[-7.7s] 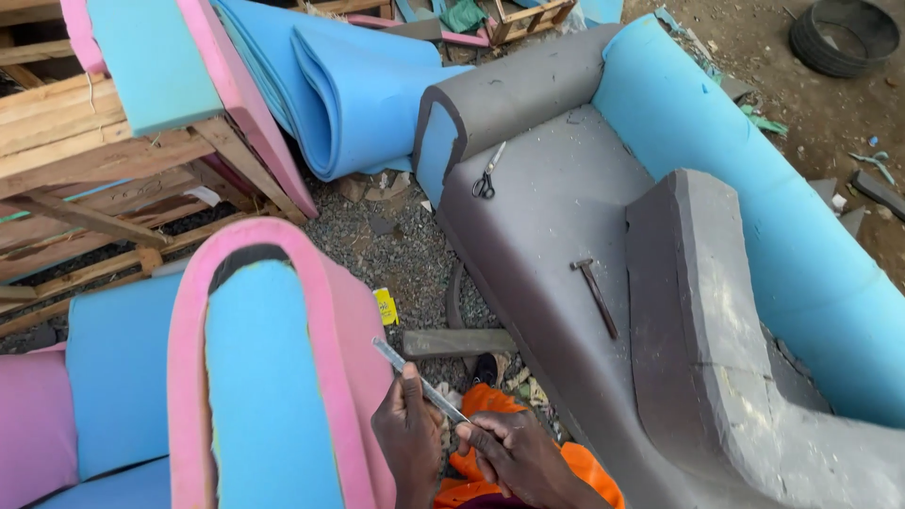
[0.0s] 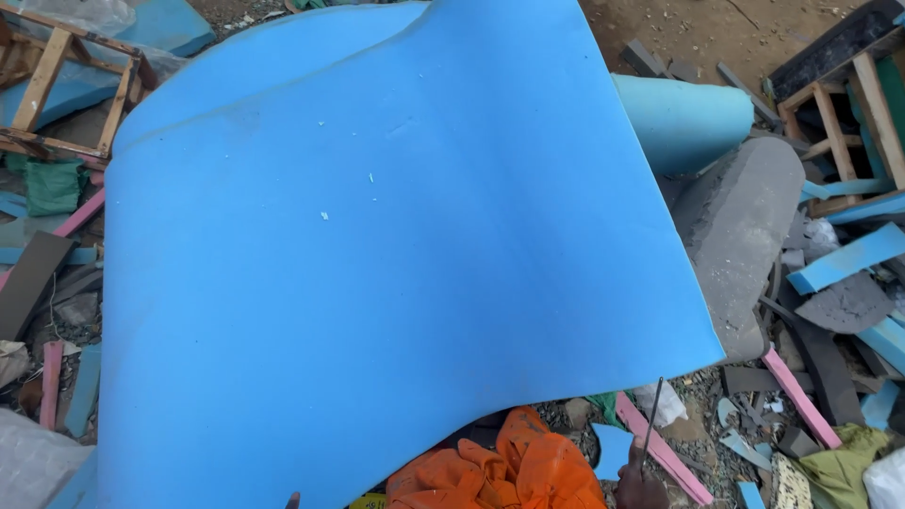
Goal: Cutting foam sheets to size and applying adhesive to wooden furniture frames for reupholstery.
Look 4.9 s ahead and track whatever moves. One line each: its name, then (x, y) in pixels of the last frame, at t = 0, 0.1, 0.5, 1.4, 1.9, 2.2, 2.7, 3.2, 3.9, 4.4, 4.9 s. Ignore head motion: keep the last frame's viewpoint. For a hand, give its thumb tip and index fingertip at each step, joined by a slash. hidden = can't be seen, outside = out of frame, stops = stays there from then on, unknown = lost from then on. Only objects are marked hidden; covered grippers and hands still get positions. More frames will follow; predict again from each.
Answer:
long thin knife: (649, 428) (622, 389) (560, 247) (449, 58) (437, 51) (440, 52) (436, 46) (436, 53) (444, 74) (453, 94) (472, 135)
right hand: (637, 429)/(611, 474) (624, 411)/(611, 433) (567, 259)/(558, 255) (460, 81)/(458, 66) (448, 75)/(448, 58) (450, 77)/(450, 63) (445, 67)/(444, 69) (446, 77)/(445, 64) (454, 100)/(452, 83) (464, 121)/(462, 102) (484, 164)/(481, 144)

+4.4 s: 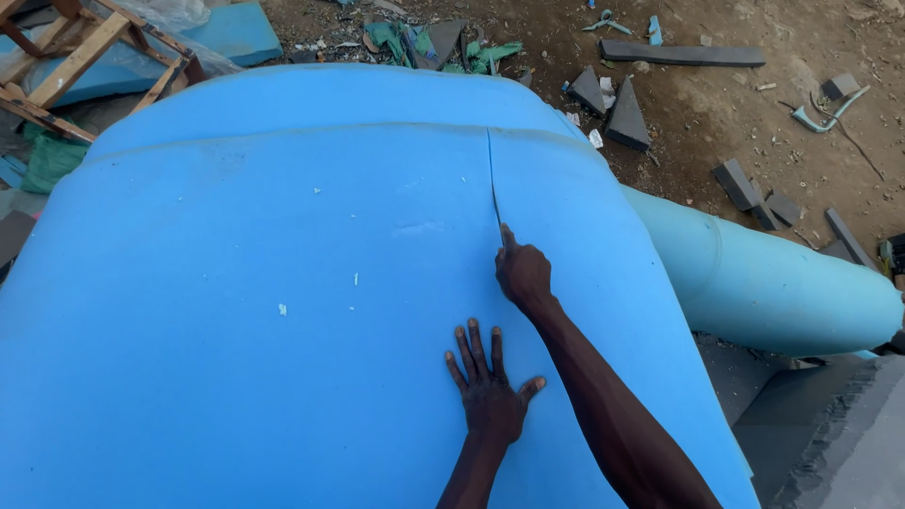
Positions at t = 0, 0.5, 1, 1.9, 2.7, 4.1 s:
long thin knife: (498, 215) (507, 284) (513, 355) (531, 491) outside outside
large blue foam sheet: (353, 297) (353, 297) (353, 297) (302, 468) outside outside
left hand: (547, 374)/(495, 327) (438, 442)/(415, 405) outside outside outside outside
right hand: (502, 254)/(507, 228) (512, 329)/(515, 299) (515, 414)/(520, 377) outside outside outside

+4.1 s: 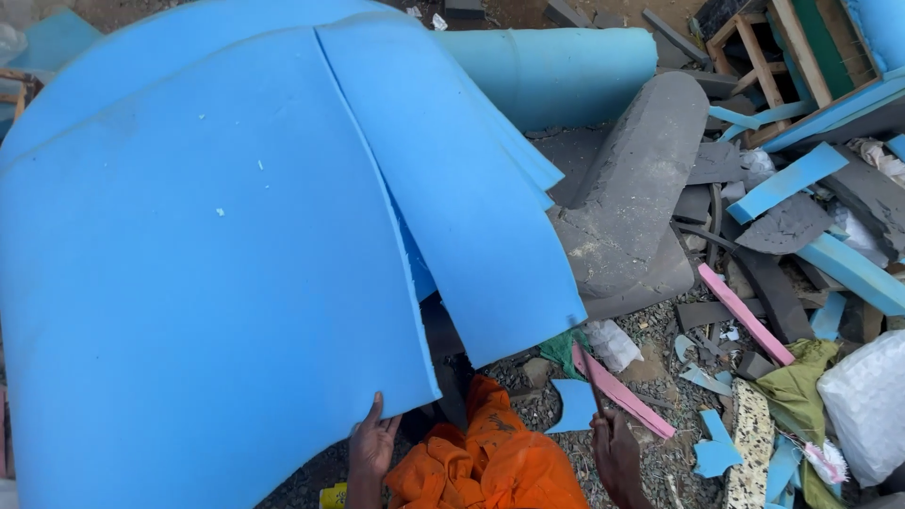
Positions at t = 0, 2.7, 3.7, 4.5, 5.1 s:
long thin knife: (594, 389) outside outside hidden outside
long blue foam strip: (460, 205) outside hidden hidden outside
left hand: (377, 397)/(369, 390) outside outside outside outside
right hand: (598, 420)/(595, 418) outside outside outside outside

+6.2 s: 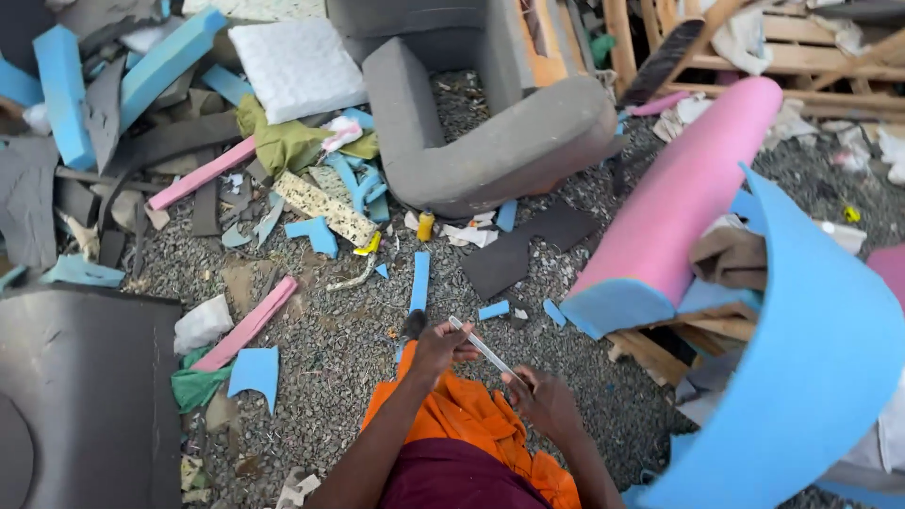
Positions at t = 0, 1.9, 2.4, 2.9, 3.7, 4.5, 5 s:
long thin knife: (485, 352) (329, 272) hidden hidden (701, 284) hidden hidden
long blue foam strip: (806, 353) (806, 353) (806, 353) (806, 353) (806, 353) (806, 353) outside
yellow glue bottle: (426, 226) (426, 226) (422, 225) (421, 244) outside outside outside
left hand: (473, 324)/(474, 332) (380, 208)/(375, 208) (424, 237)/(415, 226) (413, 254)/(417, 248) (725, 298)/(657, 302) outside/(900, 274) outside
right hand: (505, 374)/(510, 393) (407, 369)/(397, 353) unknown

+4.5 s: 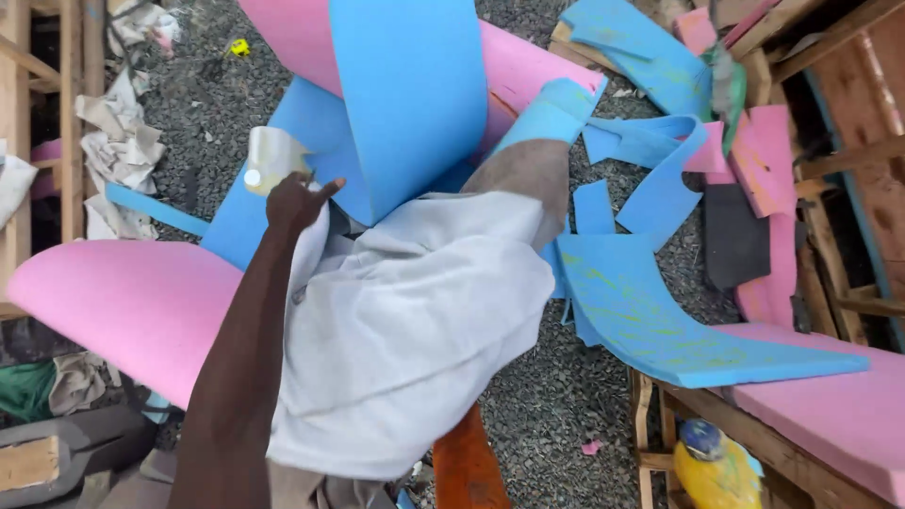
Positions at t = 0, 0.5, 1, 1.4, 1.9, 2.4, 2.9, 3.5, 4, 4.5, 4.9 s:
long thin knife: hidden hidden hidden outside outside outside outside outside outside (901, 411) hidden
long blue foam strip: (410, 99) (405, 64) (854, 92) outside outside outside outside outside outside outside outside
left hand: (343, 178)/(306, 178) (376, 124)/(358, 121) (753, 161)/(808, 174) outside outside outside outside outside outside outside outside

